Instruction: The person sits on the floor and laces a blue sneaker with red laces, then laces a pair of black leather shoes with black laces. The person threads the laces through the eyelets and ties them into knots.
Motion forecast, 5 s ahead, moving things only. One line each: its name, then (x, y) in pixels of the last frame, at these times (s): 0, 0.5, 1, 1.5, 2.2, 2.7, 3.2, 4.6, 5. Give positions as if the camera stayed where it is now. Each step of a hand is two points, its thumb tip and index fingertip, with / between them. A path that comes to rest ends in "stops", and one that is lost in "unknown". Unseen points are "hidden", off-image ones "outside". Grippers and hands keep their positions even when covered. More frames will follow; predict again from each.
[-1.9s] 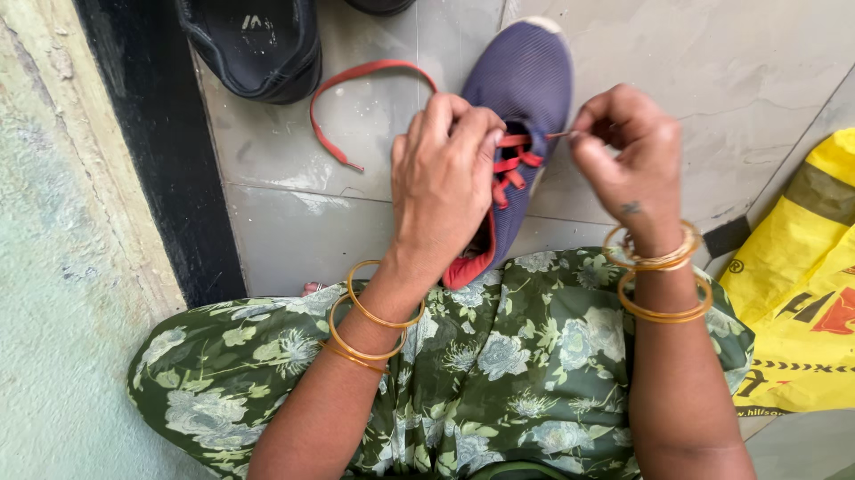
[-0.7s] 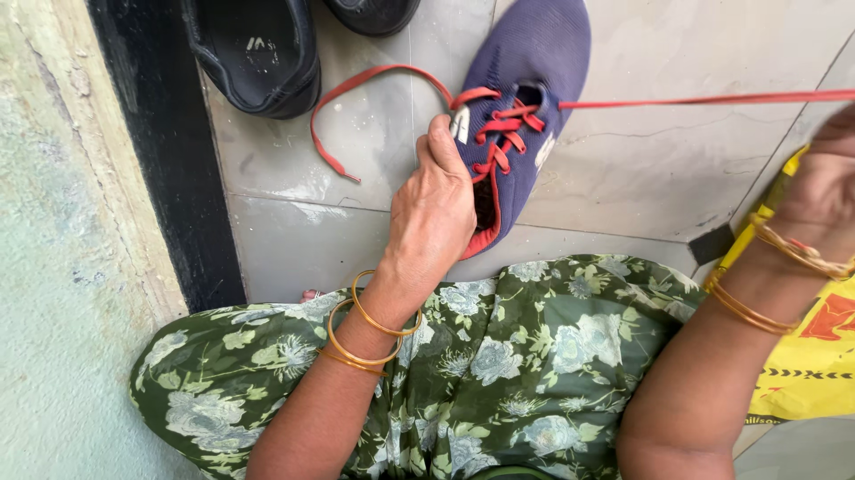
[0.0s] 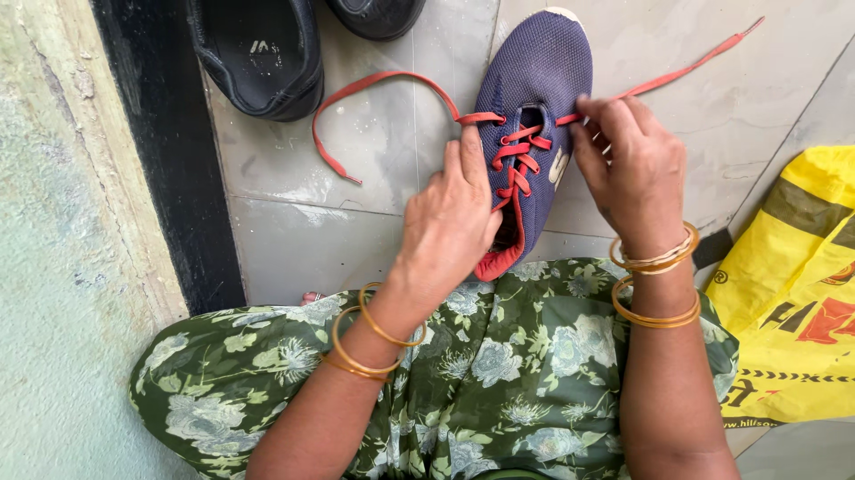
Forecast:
blue sneaker with red lining: (529, 140) (533, 140) (547, 145) (548, 143) (562, 133) (555, 125) (554, 125) (509, 183) (512, 181)
red shoelace: (521, 141) (530, 144) (541, 142) (544, 139) (562, 136) (552, 119) (540, 130) (565, 177) (550, 156)
left hand: (497, 210)/(465, 121) (479, 174)/(461, 124) (521, 211)/(464, 122) (551, 181)/(515, 87) (429, 116)/(435, 98) (462, 132)/(461, 120) (520, 155)/(541, 157) (526, 192)/(544, 164) (516, 176)/(523, 153)
right hand: (581, 127)/(584, 110) (642, 125)/(652, 139) (665, 103)/(672, 108) (624, 105)/(619, 103) (689, 95)/(689, 84) (659, 89)/(645, 102) (591, 118)/(582, 112) (650, 116)/(621, 127) (637, 108)/(615, 95)

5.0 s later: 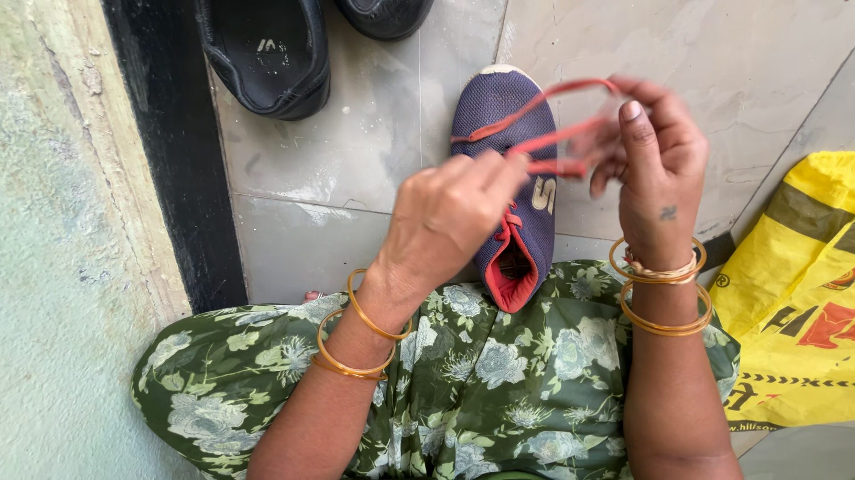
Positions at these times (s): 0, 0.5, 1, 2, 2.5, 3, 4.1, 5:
red shoelace: (548, 157) (535, 167) (533, 174) (511, 159) (517, 168) (511, 166) (516, 159) (540, 146)
left hand: (513, 178)/(521, 155) (509, 158)/(521, 172) (504, 190)/(498, 183) (480, 141)/(487, 157) (426, 97)/(435, 128) (464, 108)/(441, 128) (489, 132)/(487, 137) (535, 169)/(533, 153)
right hand: (634, 111)/(612, 97) (526, 190)/(559, 158) (558, 175)/(564, 169) (630, 141)/(611, 86) (593, 115)/(581, 62) (702, 78)/(662, 79) (620, 111)/(613, 109) (511, 159)/(501, 153)

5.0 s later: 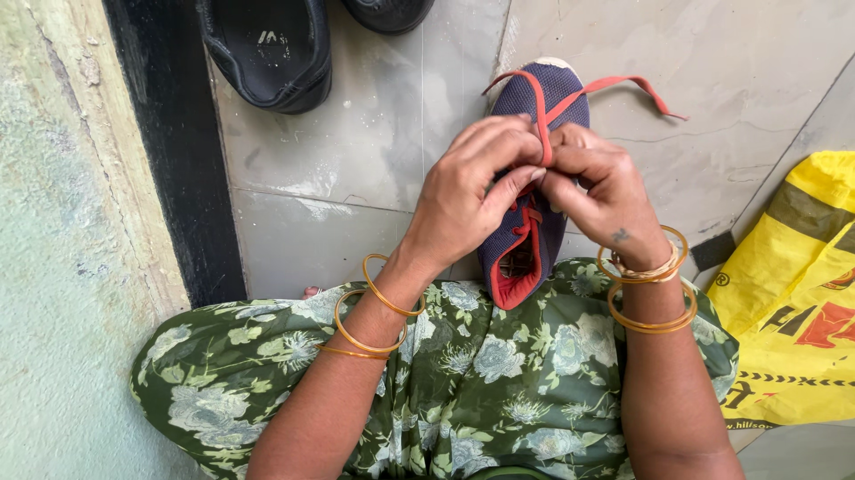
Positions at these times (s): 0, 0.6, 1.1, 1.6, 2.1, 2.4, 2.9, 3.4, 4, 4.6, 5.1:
red shoelace: (544, 144) (540, 165) (544, 173) (551, 165) (526, 165) (532, 169) (531, 168) (532, 164) (526, 156) (528, 162) (526, 164)
left hand: (539, 167)/(537, 151) (544, 219)/(541, 210) (553, 225)/(553, 218) (529, 189)/(541, 148) (519, 184)/(524, 163) (526, 175)/(528, 163) (524, 191)/(527, 151) (475, 145)/(481, 141) (414, 126)/(418, 129) (516, 193)/(507, 171) (503, 196)/(485, 176)
right hand: (515, 157)/(505, 151) (551, 155)/(553, 149) (560, 167)/(564, 158) (546, 186)/(543, 175) (542, 169)/(548, 165) (549, 166)/(553, 157) (550, 164)/(554, 154) (545, 138)/(539, 126) (602, 161)/(605, 152) (624, 118)/(604, 113) (557, 175)/(550, 155)

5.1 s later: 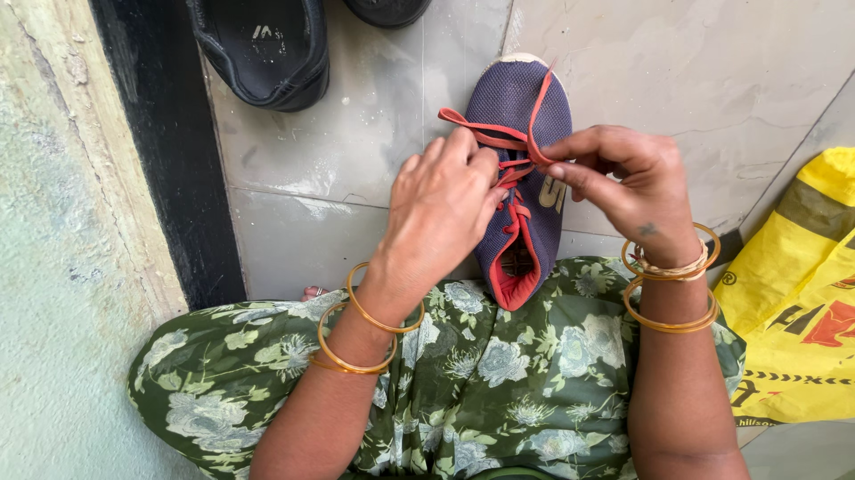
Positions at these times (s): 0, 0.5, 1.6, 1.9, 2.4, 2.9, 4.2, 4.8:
red shoelace: (526, 160) (529, 162) (543, 154) (550, 159) (542, 165) (543, 172) (530, 152) (519, 169)
left hand: (503, 192)/(484, 173) (516, 143)/(467, 104) (548, 169)/(550, 113) (535, 174)/(537, 137) (523, 188)/(549, 121) (539, 196)/(536, 177) (523, 155)/(522, 148) (490, 171)/(491, 166)
right hand: (557, 171)/(551, 151) (563, 135)/(553, 118) (538, 176)/(537, 150) (547, 164)/(535, 155) (546, 175)/(543, 178) (560, 154)/(555, 147) (528, 155)/(535, 138) (539, 172)/(547, 164)

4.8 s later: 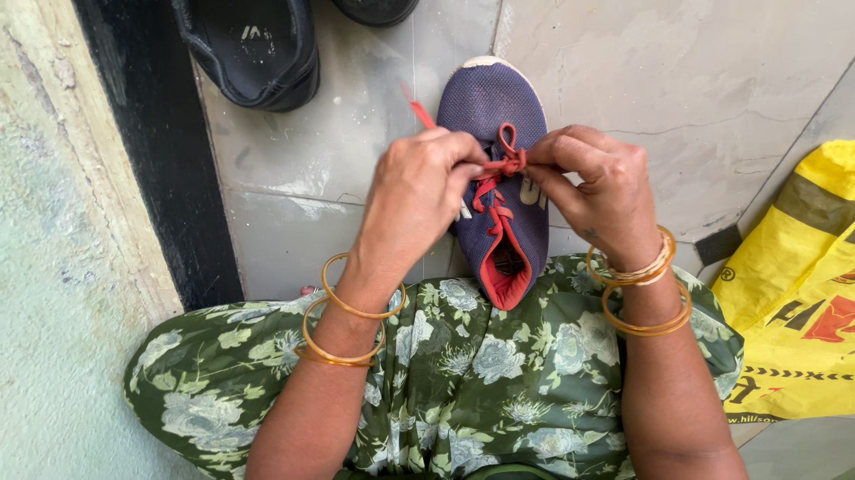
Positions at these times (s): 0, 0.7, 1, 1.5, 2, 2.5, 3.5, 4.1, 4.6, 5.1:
blue sneaker with red lining: (498, 180) (495, 178) (493, 183) outside outside stops
black leather shoe: (374, 11) (374, 11) (374, 11) (374, 11) (413, 26) (523, 112) (532, 163) (532, 174) (537, 168) (543, 170)
black shoelace: hidden hidden hidden hidden outside outside (536, 157) (543, 163) (545, 170) (526, 165)
left hand: (478, 166)/(479, 161) (449, 143)/(431, 108) (451, 141)/(439, 112) (407, 124)/(356, 27) (450, 177)/(453, 147) (507, 244)/(513, 232) (511, 170)/(505, 154) (526, 170)/(520, 132) (534, 170)/(531, 157) (451, 94)/(377, 44)
right hand: (528, 167)/(536, 158) (539, 224)/(568, 156) (518, 240)/(522, 193) (748, 74)/(780, 14) (631, 112)/(620, 80) (610, 81)/(605, 63) (560, 164)/(557, 149) (631, 119)/(619, 112) (594, 147)/(599, 131) (662, 117)/(655, 114)

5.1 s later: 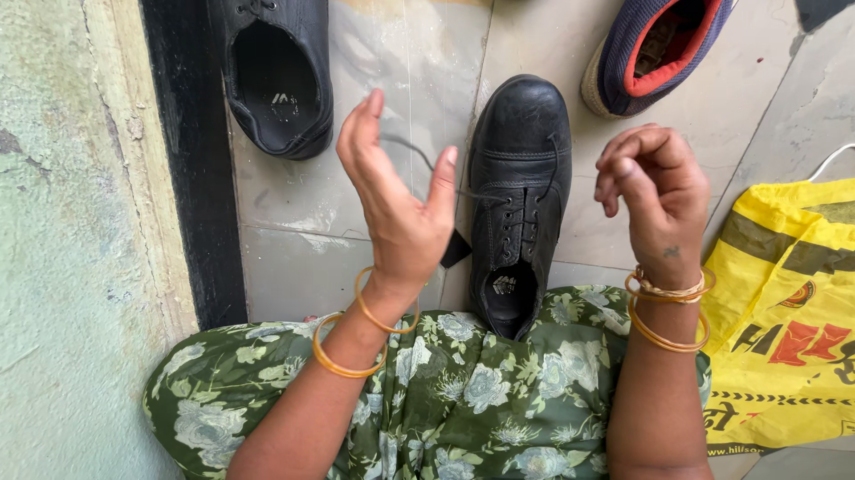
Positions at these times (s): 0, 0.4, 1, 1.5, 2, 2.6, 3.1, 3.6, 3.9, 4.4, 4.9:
black leather shoe: (518, 204) (514, 202) (516, 181) (503, 168) (503, 165) stops
black shoelace: (505, 200) (519, 204) (506, 183) (504, 179) (505, 174) (514, 167) (521, 170) (520, 170) (519, 169) stops
left hand: (446, 146)/(389, 111) (506, 216)/(509, 209) (482, 172)/(485, 172) (486, 170)/(480, 170) (494, 179)/(487, 155) (496, 184)/(510, 155) (519, 230)/(511, 176) (499, 199)/(503, 176) (500, 199)/(502, 179) (497, 201)/(503, 177) (495, 203)/(514, 164)
right hand: (617, 164)/(612, 162) (542, 173)/(554, 174) (555, 189)/(559, 178) (517, 225)/(533, 167) (508, 215)/(523, 136) (540, 164)/(527, 148) (551, 163)/(562, 162) (545, 165)/(540, 154) (542, 164)/(578, 144) (536, 158)/(549, 159) (544, 161)/(554, 151)

